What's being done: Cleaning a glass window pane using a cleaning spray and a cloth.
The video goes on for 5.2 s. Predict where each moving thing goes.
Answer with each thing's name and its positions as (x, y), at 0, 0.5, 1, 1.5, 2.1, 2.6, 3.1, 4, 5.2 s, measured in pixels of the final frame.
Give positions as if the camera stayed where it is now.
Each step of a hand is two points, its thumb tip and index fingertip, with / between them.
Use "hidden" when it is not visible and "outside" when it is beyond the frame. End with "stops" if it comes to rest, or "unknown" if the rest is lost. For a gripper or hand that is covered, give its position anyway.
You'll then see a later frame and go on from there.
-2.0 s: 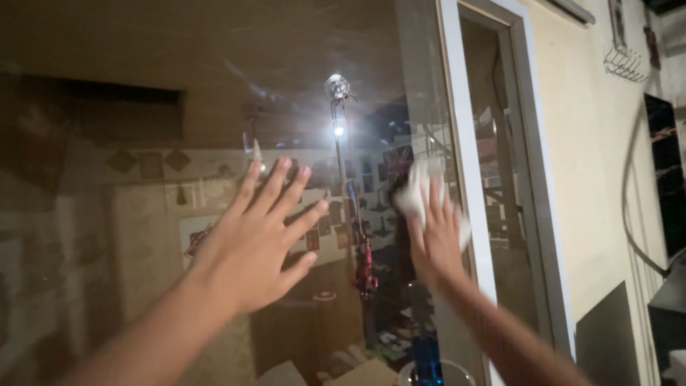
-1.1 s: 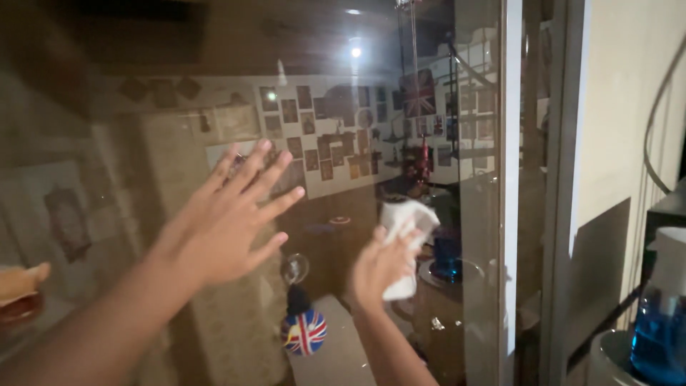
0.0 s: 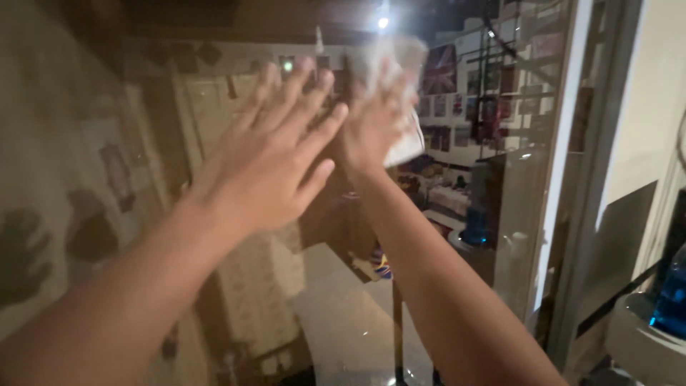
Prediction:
white cleaning cloth: (390, 99) (324, 225) (304, 289) (91, 317) outside outside (366, 351) (368, 346) (354, 320)
left hand: (336, 164)/(345, 103) (200, 309)/(172, 245) outside outside outside outside outside/(204, 352) outside/(222, 339) outside/(216, 341)
right hand: (350, 87)/(387, 62) (285, 243)/(309, 201) (256, 293)/(299, 259) (16, 350)/(56, 281) outside outside (346, 348)/(375, 324) (342, 350)/(376, 325) (330, 336)/(351, 300)

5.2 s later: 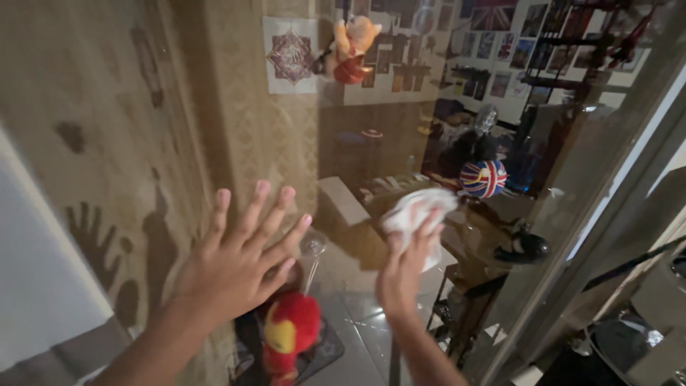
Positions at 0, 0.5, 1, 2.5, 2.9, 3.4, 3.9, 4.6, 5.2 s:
white cleaning cloth: (420, 223) (411, 181) (230, 211) (155, 72) outside outside outside (167, 197) (196, 178)
left hand: (295, 264)/(307, 212) (286, 259)/(305, 212) (90, 181)/(44, 94) outside outside outside outside outside outside
right hand: (396, 233)/(418, 206) (376, 179)/(398, 149) (193, 262)/(153, 216) (162, 150)/(37, 69) (139, 53)/outside (115, 62)/outside (107, 16)/outside (181, 255)/(72, 215) (189, 242)/(111, 182)

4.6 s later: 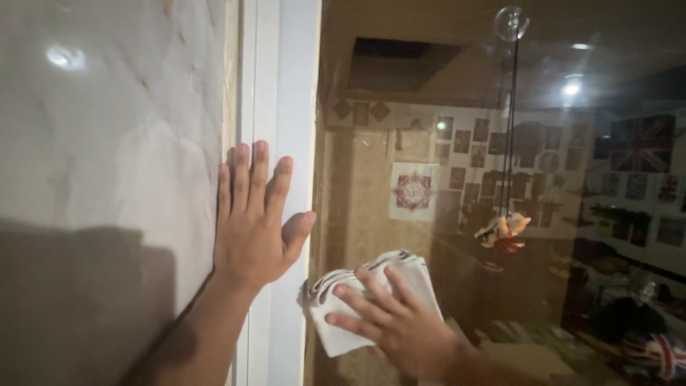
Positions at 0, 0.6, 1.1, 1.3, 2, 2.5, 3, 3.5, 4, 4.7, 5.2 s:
white cleaning cloth: (373, 302) (383, 291) outside outside outside outside outside outside outside outside outside
left hand: (309, 214)/(285, 156) (313, 217)/(286, 159) (399, 218)/(371, 189) outside outside outside outside outside outside outside/(535, 382) outside
right hand: (367, 348)/(331, 303) (366, 339)/(340, 285) outside/(510, 375) outside outside outside outside outside outside outside outside

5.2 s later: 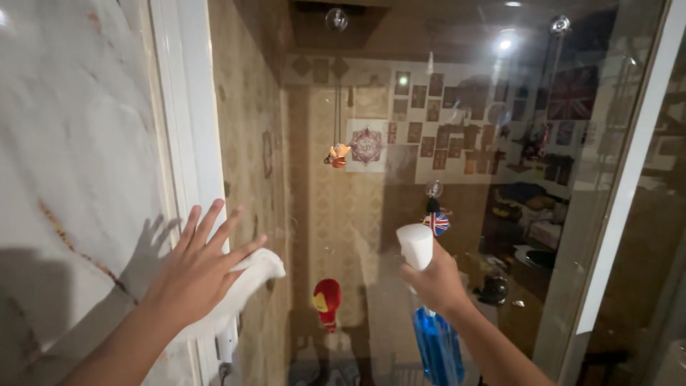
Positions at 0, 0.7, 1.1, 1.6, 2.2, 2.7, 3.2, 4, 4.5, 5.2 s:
white cleaning cloth: (236, 292) (423, 301) (430, 257) (496, 293) outside outside outside (497, 330) (452, 383) (432, 354)
spray bottle with blue liquid and white top: (430, 308) outside outside outside outside outside outside stops
left hand: (244, 270)/(266, 233) (420, 276)/(440, 249) (429, 230)/(438, 206) (493, 284)/(507, 257) outside outside outside (501, 317)/(491, 320) (424, 321)/(423, 313) (349, 248)/(356, 225)
right hand: (404, 267)/(410, 244) (529, 369)/(527, 334) (523, 362)/(519, 328) (554, 377)/(550, 349) outside outside outside (503, 350)/(497, 331) (461, 370)/(445, 367) (442, 336)/(431, 342)

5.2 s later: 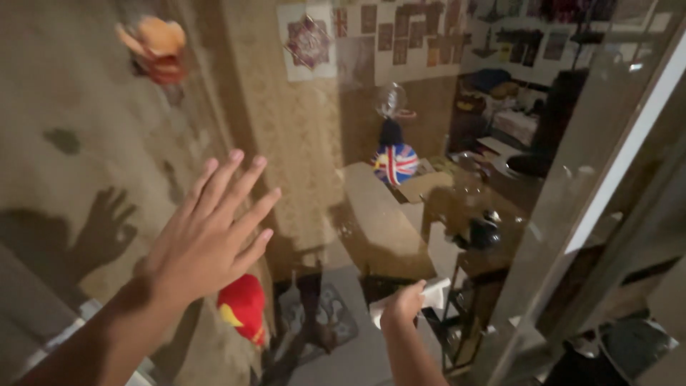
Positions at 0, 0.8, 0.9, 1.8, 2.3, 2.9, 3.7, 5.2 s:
white cleaning cloth: (413, 300) (404, 254) (363, 224) (365, 319) (362, 326) (367, 238) (421, 280) (383, 290)
left hand: (269, 234)/(275, 190) (209, 232)/(216, 183) (213, 231)/(221, 183) (240, 236)/(235, 185) (249, 274)/(238, 188) (251, 261)/(248, 193) (248, 261)/(237, 198) (246, 259)/(247, 192)
right hand: (423, 281)/(410, 285) (381, 242)/(399, 238) (340, 244)/(376, 221) (322, 335)/(333, 304) (344, 331)/(358, 312) (335, 224)/(371, 198) (419, 256)/(438, 268) (377, 266)/(391, 276)

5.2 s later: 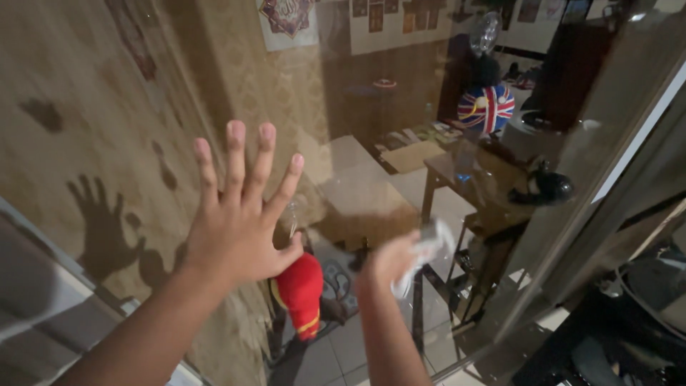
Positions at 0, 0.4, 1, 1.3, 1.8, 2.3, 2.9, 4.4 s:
white cleaning cloth: (422, 255) (357, 272) (427, 205) (425, 175) (360, 265) (443, 228) (461, 232) (325, 114)
left hand: (298, 231)/(300, 151) (295, 237)/(302, 153) (295, 233)/(303, 155) (294, 234)/(302, 156) (295, 238)/(302, 160) (294, 239)/(298, 161) (293, 244)/(299, 162) (5, 156)/outside
right hand: (415, 230)/(426, 241) (322, 295)/(339, 257) (403, 188)/(440, 194) (388, 155)/(425, 125) (319, 291)/(331, 246) (411, 228)/(453, 215) (454, 210)/(474, 218) (270, 161)/(258, 70)

